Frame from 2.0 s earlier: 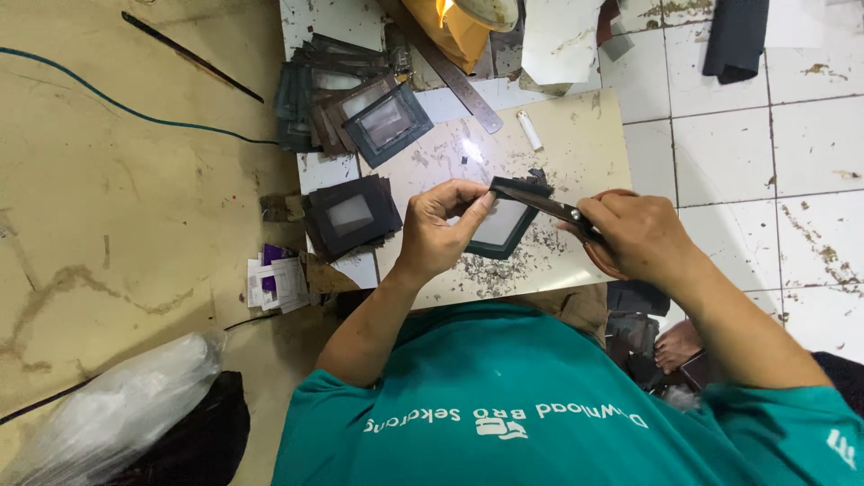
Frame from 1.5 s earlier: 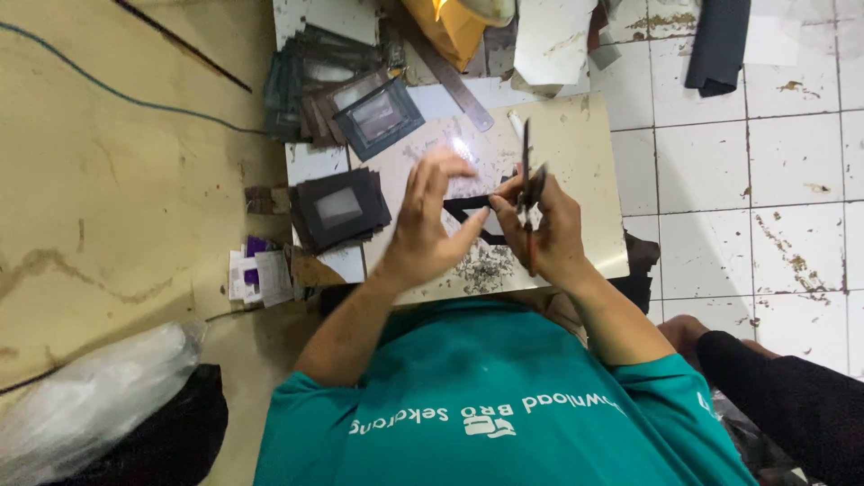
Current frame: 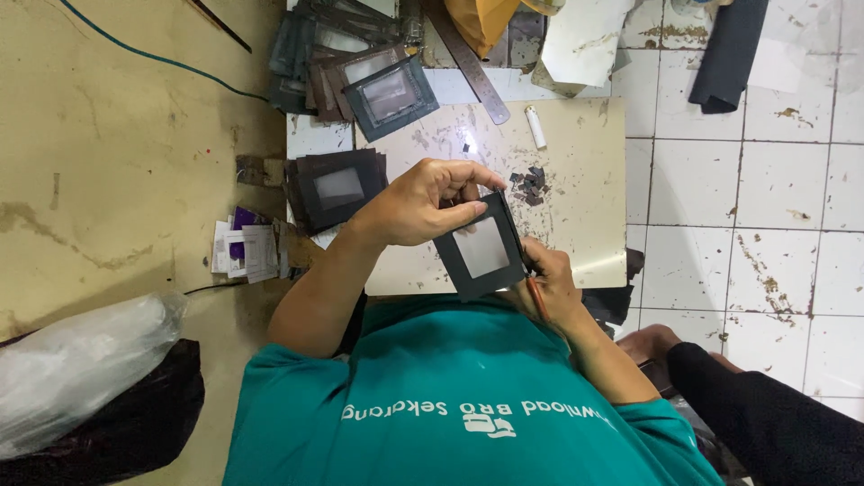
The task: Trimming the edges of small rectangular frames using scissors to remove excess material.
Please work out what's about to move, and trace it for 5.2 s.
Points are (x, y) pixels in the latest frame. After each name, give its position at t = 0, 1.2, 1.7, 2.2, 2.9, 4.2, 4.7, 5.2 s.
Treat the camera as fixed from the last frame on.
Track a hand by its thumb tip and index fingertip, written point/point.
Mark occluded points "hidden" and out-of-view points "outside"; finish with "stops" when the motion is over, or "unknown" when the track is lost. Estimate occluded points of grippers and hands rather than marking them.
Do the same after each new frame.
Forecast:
large scissors with reddish-brown handles: (524, 259) (530, 200) (535, 199) (553, 199) (553, 201) (562, 201) (547, 207) (579, 196)
dark rectangular frame with clear window: (481, 246) (361, 184) stops
dark rectangular frame with clear window: (390, 97) (387, 95) (426, 128) (488, 234) (494, 245) (500, 243) (491, 244) (513, 235)
left hand: (478, 207)/(502, 189) (370, 133)/(353, 105) (409, 122)/(408, 119) (492, 212)/(495, 210) (483, 214)/(484, 222) (483, 212)/(487, 228) (491, 212)/(494, 224) (464, 211)/(471, 210)
right hand: (501, 260)/(499, 263) (516, 203)/(509, 213) (523, 204)/(512, 205) (511, 202)/(517, 200) (515, 207)/(523, 204) (529, 202)/(532, 203) (510, 213)/(519, 208) (541, 196)/(546, 197)

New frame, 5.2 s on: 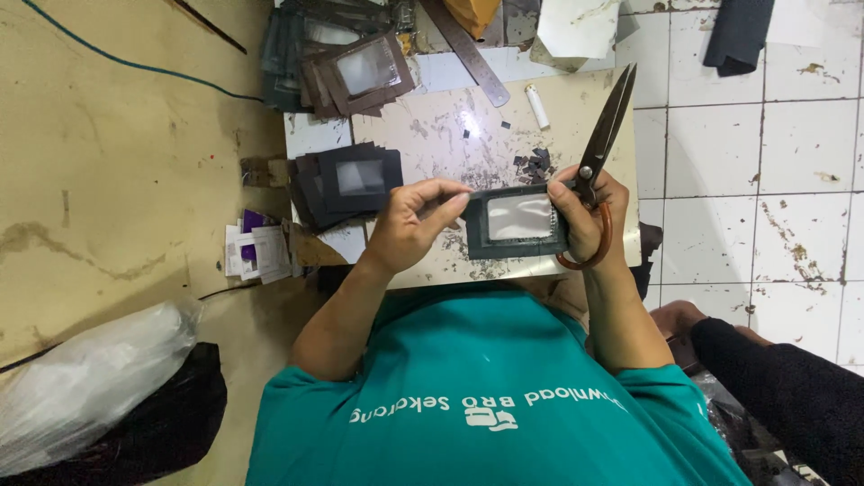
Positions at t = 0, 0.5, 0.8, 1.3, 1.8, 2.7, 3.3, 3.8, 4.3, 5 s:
large scissors with reddish-brown handles: (586, 174) (581, 175) (587, 170) (581, 221) (505, 251) (507, 240) (545, 167) (537, 233) (538, 253) (552, 231)
dark rectangular frame with clear window: (518, 220) (514, 223) (520, 219) (514, 179) (525, 180) (526, 176) (490, 229) (488, 233) (491, 238) (495, 236)
left hand: (466, 198)/(474, 197) (474, 195)/(477, 200) (468, 203)/(474, 186) (460, 170)/(464, 160) (468, 169)/(471, 158) (470, 169)/(480, 165) (487, 190)/(495, 156) (485, 195)/(494, 179) (493, 205)/(502, 191) (501, 207)/(510, 196)
right hand: (546, 177)/(552, 177) (545, 181)/(551, 181) (548, 175)/(555, 175) (606, 230)/(541, 230) (530, 254)/(485, 270) (519, 240)/(489, 262) (501, 181)/(510, 168) (523, 235)/(520, 233) (509, 255)/(513, 253) (536, 235)/(529, 244)

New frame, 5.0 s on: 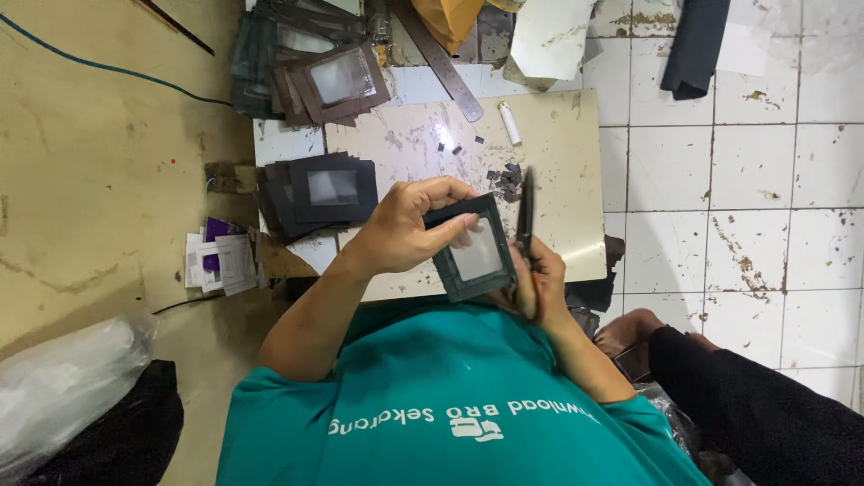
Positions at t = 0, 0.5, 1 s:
large scissors with reddish-brown handles: (525, 243) (546, 220) (573, 230)
dark rectangular frame with clear window: (471, 248) (484, 240) (495, 230)
left hand: (477, 220)/(486, 209) (474, 228)/(477, 195) (490, 201)/(494, 195)
right hand: (509, 247)/(503, 255) (521, 224)/(526, 225) (562, 228)/(580, 218)

